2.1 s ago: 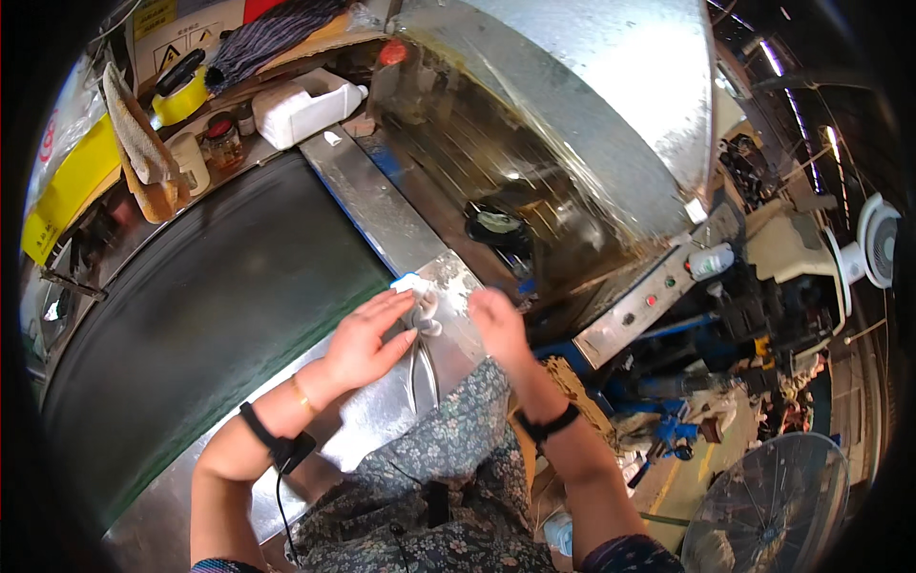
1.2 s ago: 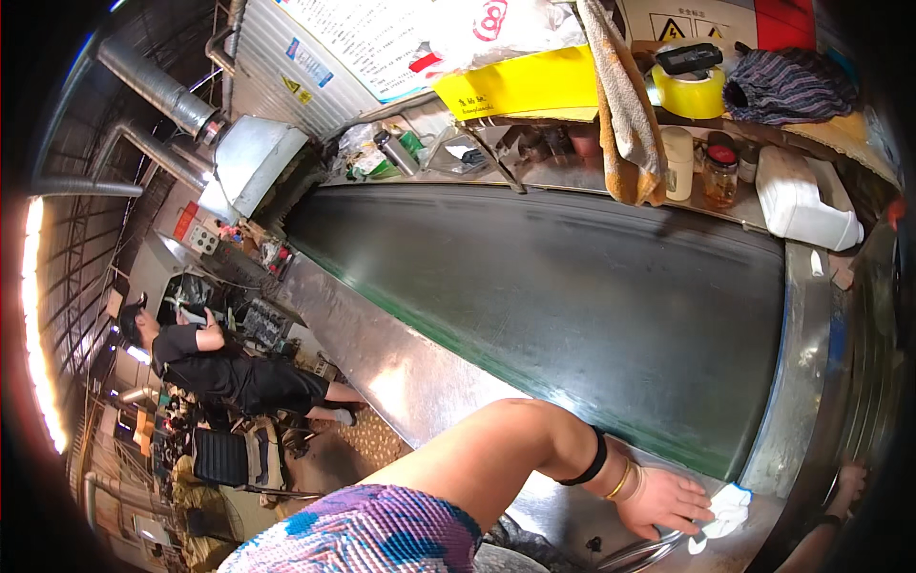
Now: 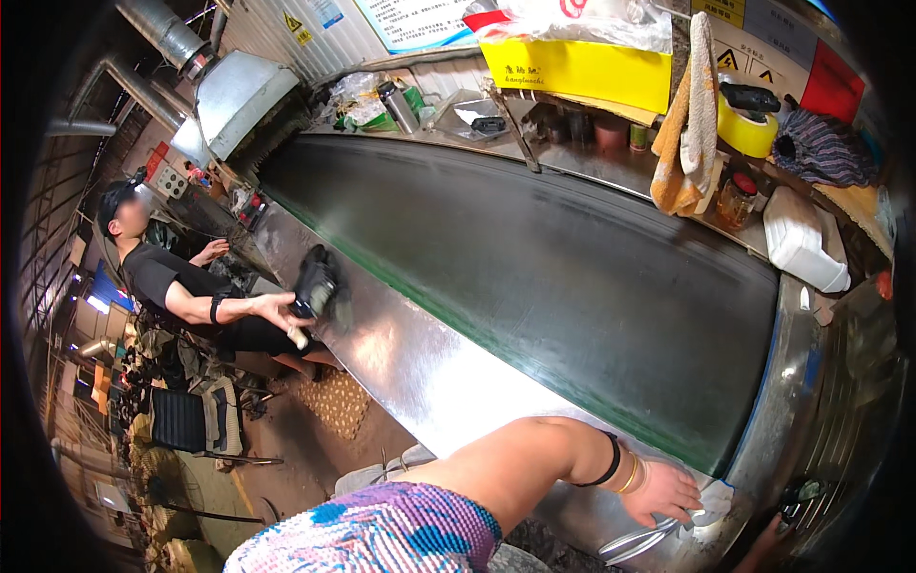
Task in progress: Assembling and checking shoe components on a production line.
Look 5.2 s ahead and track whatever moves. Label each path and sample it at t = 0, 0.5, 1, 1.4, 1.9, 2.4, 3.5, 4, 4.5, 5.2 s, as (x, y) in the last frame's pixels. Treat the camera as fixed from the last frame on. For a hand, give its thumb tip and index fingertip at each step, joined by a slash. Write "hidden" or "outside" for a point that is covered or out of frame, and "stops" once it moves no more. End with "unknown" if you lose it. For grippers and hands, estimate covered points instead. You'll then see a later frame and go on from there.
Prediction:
black leather shoe on a last: (316, 282) (316, 282) (316, 282) (373, 311) outside outside outside outside outside outside
left hand: (650, 529)/(689, 518) (655, 530)/(692, 520) (602, 479)/(630, 471) (382, 293)/(379, 275) outside outside outside outside/(619, 572) (629, 514)/(633, 542) outside
right hand: (792, 500)/(809, 497) (750, 541)/(768, 530) (557, 571)/(561, 566) (563, 565)/(566, 559) outside outside outside outside outside/(629, 571) outside

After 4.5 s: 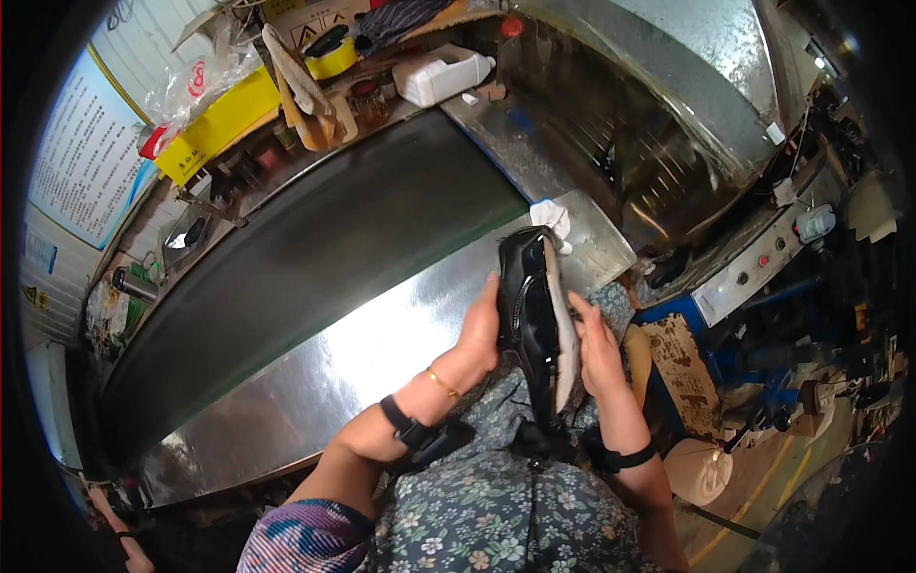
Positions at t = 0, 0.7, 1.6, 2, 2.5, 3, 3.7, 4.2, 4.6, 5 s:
black leather shoe on a last: (537, 322) (634, 320) (849, 349) (853, 363) hidden hidden hidden hidden hidden hidden
black leather shoe on a last: hidden hidden hidden hidden (197, 344) (197, 344) (215, 303) (438, 309) (529, 382) (549, 380)
left hand: (494, 274)/(531, 283) (584, 383)/(630, 368) (538, 400)/(547, 392) (544, 399)/(554, 392) (512, 351)/(517, 336) (248, 370)/(236, 375) (283, 323)/(267, 327) (419, 367)/(466, 378) (567, 301)/(584, 298) (594, 297)/(609, 314)
right hand: (589, 309)/(566, 297) (646, 365)/(618, 339) (822, 375)/(844, 355) (818, 364)/(838, 357) (827, 299)/(839, 281) unknown

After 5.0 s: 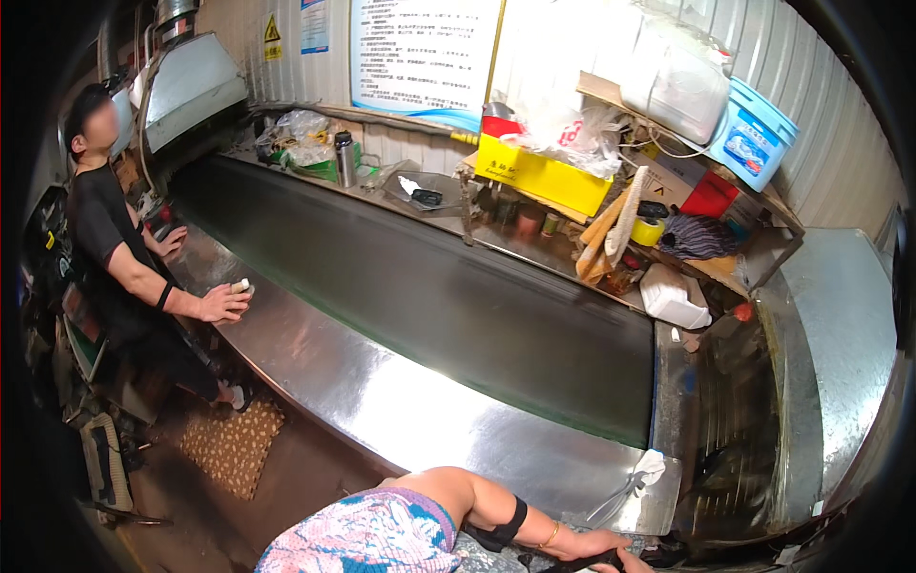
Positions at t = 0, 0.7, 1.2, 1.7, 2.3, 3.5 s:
black leather shoe on a last: (587, 563) (593, 571) outside (608, 568) (595, 565) (593, 469)
left hand: (632, 538)/(625, 555) (597, 557)/(615, 545) (611, 545)/(614, 544) (575, 551)/(585, 531) (602, 546)/(593, 530) (604, 564)/(609, 556)
right hand: (600, 564)/(623, 549) outside/(571, 570) outside/(583, 572) (576, 565)/(591, 564) (633, 541)/(622, 535) outside

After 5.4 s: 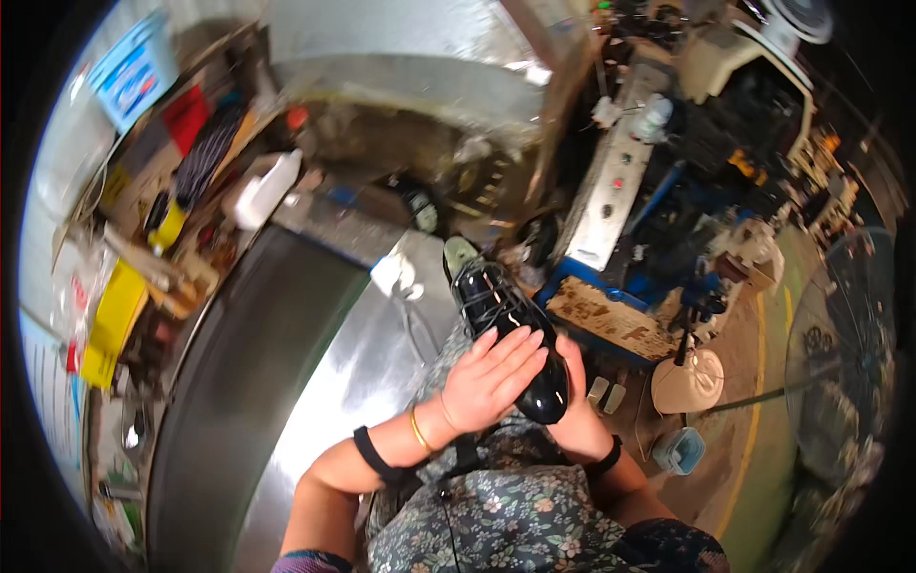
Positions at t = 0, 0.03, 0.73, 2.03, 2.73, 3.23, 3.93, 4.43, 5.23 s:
black leather shoe on a last: (504, 327) (521, 319) (762, 218) (757, 177) (760, 174) (760, 176) (760, 176) (761, 175) (755, 210)
left hand: (523, 384)/(548, 353) (532, 385)/(557, 352) (469, 428)/(476, 417) (466, 424)/(471, 413) (466, 424)/(471, 414) (465, 424)/(470, 414) (464, 424)/(468, 413) (468, 423)/(472, 413) (467, 423)/(478, 415)
right hand: (562, 341)/(532, 321) (571, 342)/(542, 322) (748, 234)/(759, 209) (733, 198)/(748, 177) (737, 192)/(752, 171) (737, 191)/(752, 171) (740, 183)/(762, 176) (743, 185)/(765, 175) (721, 245)/(753, 224)

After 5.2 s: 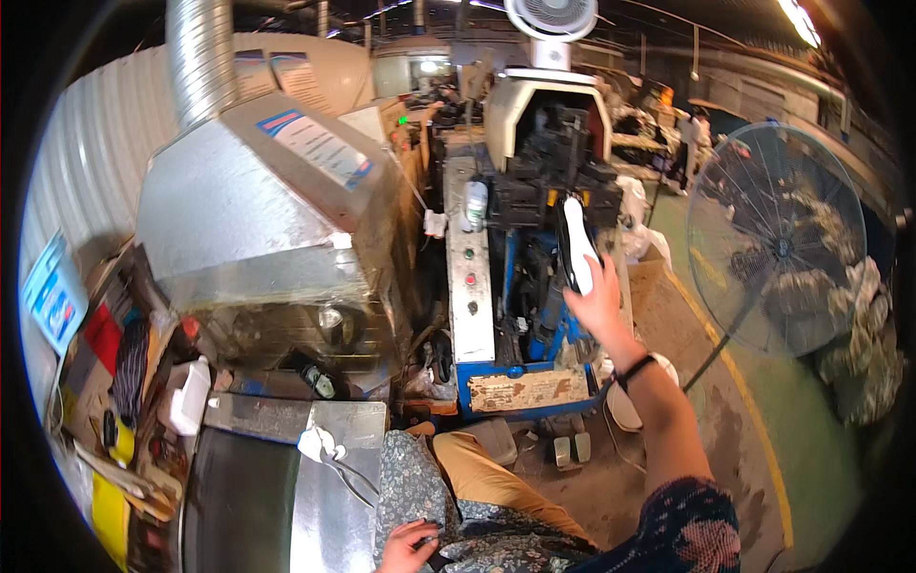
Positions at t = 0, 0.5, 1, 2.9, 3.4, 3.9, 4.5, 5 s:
black leather shoe on a last: (577, 246) (349, 482) (383, 533) (294, 350) hidden hidden (303, 355) (303, 355)
left hand: (432, 541)/(440, 531) (303, 449)/(331, 431) (322, 513)/(306, 496) (343, 516)/(323, 498) (345, 516)/(325, 499) (345, 518)/(325, 500) (335, 525)/(318, 507) (320, 529)/(285, 515)
right hand: (571, 290)/(589, 254) (411, 532)/(391, 466) (413, 496)/(403, 499) (309, 370)/(301, 359) unknown

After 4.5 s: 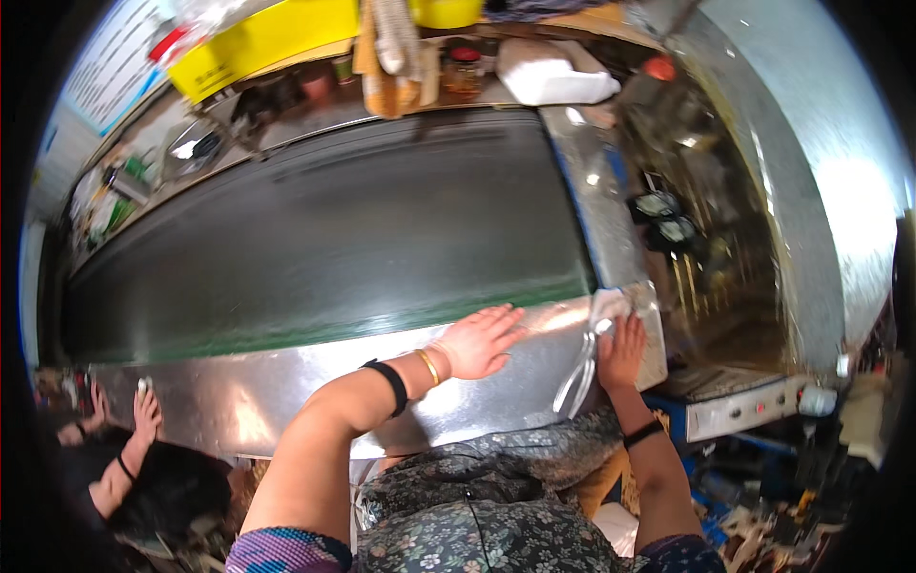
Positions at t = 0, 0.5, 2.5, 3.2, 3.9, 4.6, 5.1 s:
left hand: (507, 358)/(524, 330) (499, 351)/(502, 305) unknown
right hand: (606, 340)/(625, 318) (608, 336)/(624, 315) (617, 328)/(634, 310) (615, 336)/(636, 316) (620, 328)/(635, 312) (621, 325)/(636, 310) unknown

